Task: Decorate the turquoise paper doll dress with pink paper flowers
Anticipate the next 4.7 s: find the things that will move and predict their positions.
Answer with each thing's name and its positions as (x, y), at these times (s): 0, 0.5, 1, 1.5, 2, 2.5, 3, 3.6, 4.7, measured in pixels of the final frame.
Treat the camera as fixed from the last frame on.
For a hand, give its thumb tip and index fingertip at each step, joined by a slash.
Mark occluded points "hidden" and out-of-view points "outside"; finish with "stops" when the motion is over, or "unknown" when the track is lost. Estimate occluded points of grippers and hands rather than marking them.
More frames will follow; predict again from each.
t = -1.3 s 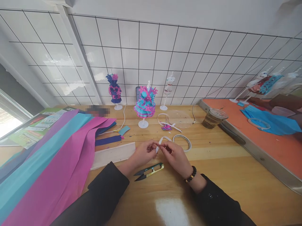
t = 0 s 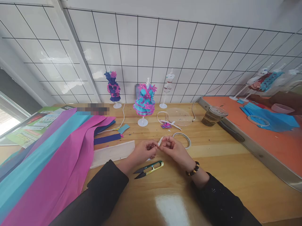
yellow and black thread snips: (150, 169) (148, 170) (155, 160) (162, 142) (160, 143) (160, 143) (161, 144) (162, 141) (157, 159)
white tape strip: (161, 140) (154, 141) (152, 141) (152, 150) (152, 153) (151, 153) (151, 154) (151, 153) (150, 132)
left hand: (157, 148)/(158, 149) (152, 143)/(155, 138) (153, 141)/(152, 135) (153, 142)/(151, 135) (154, 145)/(154, 137) (155, 145)/(154, 138) (155, 145)/(155, 137) (154, 143)/(150, 133) (151, 144)/(155, 139)
right hand: (161, 146)/(163, 142) (153, 173)/(150, 168) (161, 158)/(157, 162) (165, 146)/(164, 141) (163, 148)/(162, 142) (163, 148)/(162, 143) (164, 147)/(162, 144) (164, 146)/(164, 140) (160, 151)/(160, 150)

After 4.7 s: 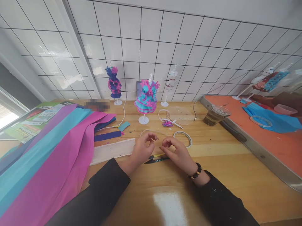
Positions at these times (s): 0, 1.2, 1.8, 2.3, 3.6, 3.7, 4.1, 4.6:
tiny pink paper flower: (155, 137) (160, 142) stops
left hand: (152, 142)/(156, 137) (157, 147)/(162, 143) (157, 146)/(163, 143) (157, 145)/(164, 143) (160, 144)/(162, 146) (160, 143)/(161, 145) (159, 141)/(160, 144) (160, 142)/(163, 147)
right hand: (161, 150)/(162, 148) (164, 143)/(162, 145) (164, 144)/(162, 145) (164, 145)/(162, 146) (162, 145)/(160, 145) (162, 145)/(160, 144) (163, 145)/(161, 139) (164, 143)/(160, 143)

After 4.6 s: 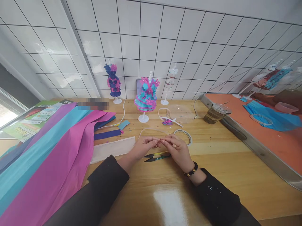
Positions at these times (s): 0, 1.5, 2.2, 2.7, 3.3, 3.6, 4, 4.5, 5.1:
tiny pink paper flower: (159, 140) (158, 141) (161, 141) (160, 141) (159, 142) (158, 140) (159, 141) (155, 127) (156, 117)
left hand: (160, 141)/(162, 145) (158, 140)/(159, 140) (161, 145)/(164, 143) (161, 144)/(163, 145) (160, 145)/(158, 144) (159, 146)/(159, 140) (161, 146)/(161, 142) (157, 125)/(154, 122) (154, 112)/(154, 113)
right hand: (164, 142)/(159, 142) (163, 143)/(159, 143) (164, 140)/(163, 135) (162, 142)/(160, 137) (162, 143)/(160, 139) (161, 143)/(159, 139) (162, 142)/(160, 141) (161, 141)/(161, 141) (163, 141)/(163, 139)

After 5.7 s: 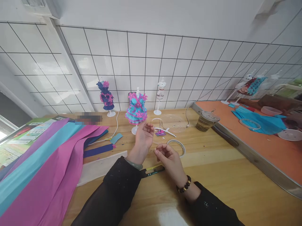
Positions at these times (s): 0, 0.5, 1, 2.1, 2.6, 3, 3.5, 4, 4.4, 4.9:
tiny pink paper flower: (150, 127) (149, 125) (146, 121) (143, 119) stops
right hand: (155, 151)/(157, 150) (157, 131)/(161, 132) (148, 119)/(151, 124) (144, 117)/(145, 124) (143, 118)/(145, 123) (143, 119)/(146, 124) (142, 120)/(145, 122) (143, 118)/(146, 119) (144, 117)/(143, 122) (143, 117)/(144, 122)

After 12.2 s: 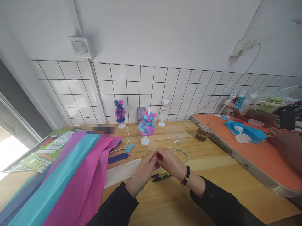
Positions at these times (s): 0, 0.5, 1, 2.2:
bunch of pink-purple paper scraps and white strips: (153, 154) (140, 166) hidden (122, 178)
left hand: (160, 156)/(164, 155) (143, 164)/(145, 164) (136, 175)/(134, 174) (123, 178)/(125, 159)
right hand: (158, 159)/(156, 159) (144, 160)/(142, 154) (130, 167)/(134, 172) (123, 174)/(127, 179)

